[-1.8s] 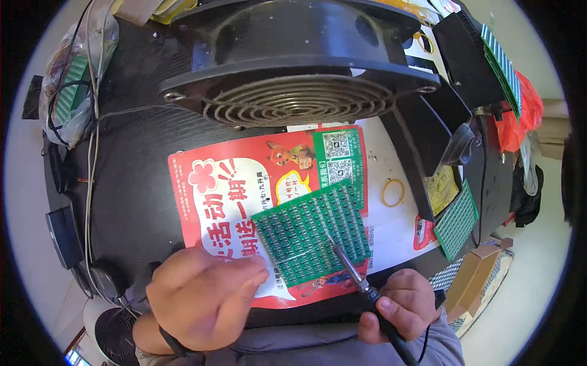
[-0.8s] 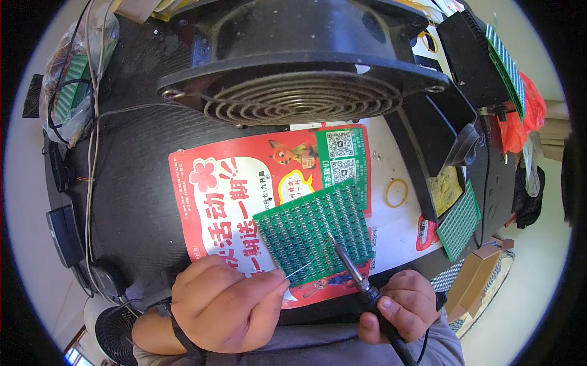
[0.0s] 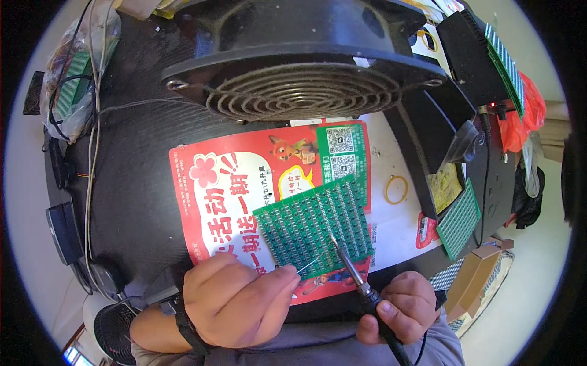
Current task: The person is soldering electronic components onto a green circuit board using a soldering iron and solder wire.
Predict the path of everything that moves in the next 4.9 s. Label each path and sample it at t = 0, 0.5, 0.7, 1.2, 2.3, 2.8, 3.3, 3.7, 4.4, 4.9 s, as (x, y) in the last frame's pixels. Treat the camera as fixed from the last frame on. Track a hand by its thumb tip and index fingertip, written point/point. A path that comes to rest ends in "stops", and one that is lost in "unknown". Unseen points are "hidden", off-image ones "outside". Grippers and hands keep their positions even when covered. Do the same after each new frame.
silver solder wire: (305, 267) (311, 267) (311, 270) (313, 268) (317, 267) (319, 268) (321, 265) (321, 266) (302, 266) (314, 277)
left hand: (280, 281)/(282, 276) (282, 281)/(286, 276) (281, 283)/(287, 278) (288, 282)/(295, 271) (289, 283)/(298, 271) (288, 284)/(297, 275) (290, 282)/(301, 270) (291, 283)/(302, 270) (277, 282)/(274, 279) (284, 286)/(293, 286)

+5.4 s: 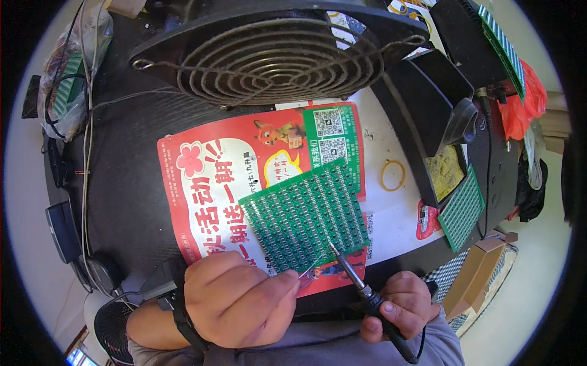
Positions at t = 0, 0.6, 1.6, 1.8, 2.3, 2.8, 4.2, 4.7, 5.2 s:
black-handled soldering iron: (371, 297) (373, 302) (374, 301) (374, 300) (378, 303) (380, 304) (491, 171) (412, 269) (366, 258)
silver solder wire: (307, 270) (315, 267) (320, 266) (320, 266) (321, 268) (321, 267) (224, 223) (260, 231) (266, 229)
left hand: (275, 281)/(283, 279) (280, 284)/(291, 277) (288, 284)/(301, 272) (288, 284)/(301, 273) (287, 282)/(301, 275) (287, 283)/(303, 273) (200, 238)/(201, 226) (228, 246)/(225, 237) (235, 249)/(233, 241)
right hand: (358, 316)/(379, 308) (362, 318)/(382, 312) (364, 318)/(384, 310) (366, 319)/(386, 310) (370, 320)/(390, 310) (376, 320)/(396, 306) (469, 205)/(507, 192) (405, 314)/(434, 263) (354, 287)/(384, 258)

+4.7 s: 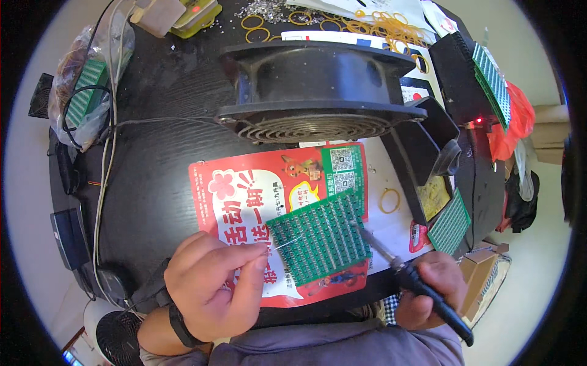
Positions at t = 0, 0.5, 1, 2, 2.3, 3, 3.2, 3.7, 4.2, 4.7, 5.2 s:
black-handled soldering iron: (405, 274) (368, 266) (365, 265) (359, 269) (358, 268) (357, 270) (359, 274) (357, 273) (359, 279) (360, 282) (356, 279)
silver solder wire: (283, 245) (287, 244) (288, 239) (282, 243) (285, 243) (292, 241) (294, 241) (299, 240) (303, 243) stops
left hand: (254, 258)/(253, 251) (259, 261)/(260, 254) (261, 256)/(263, 247) (253, 262)/(254, 250) (258, 257)/(260, 251) (265, 257)/(269, 251) (267, 260)/(269, 249) (268, 260)/(275, 250) (271, 264)/(279, 253) stops
right hand: (402, 310)/(424, 269) (358, 290)/(383, 265) (352, 290)/(380, 265) (351, 289)/(371, 273) (350, 292)/(371, 273) (348, 295)/(370, 274) (352, 296)/(372, 278) (350, 293)/(369, 278) (351, 296)/(370, 284) stops

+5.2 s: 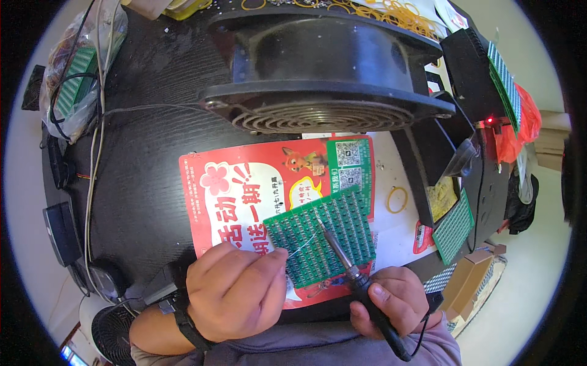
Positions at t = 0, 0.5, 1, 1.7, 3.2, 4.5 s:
black-handled soldering iron: (359, 282) (360, 281) (361, 281) (363, 286) (468, 256) (368, 285)
silver solder wire: (301, 247) (294, 241) (297, 241) (94, 235) (293, 275) (295, 273)
left hand: (268, 264)/(276, 258) (262, 257)/(266, 250) (266, 260)/(271, 248) (72, 284)/(81, 279) (264, 280)/(265, 282) (265, 284)/(265, 285)
right hand: (350, 299)/(373, 289) (349, 301)/(373, 288) (350, 301)/(372, 288) (353, 306)/(376, 294) (444, 304)/(481, 278) (352, 307)/(380, 287)

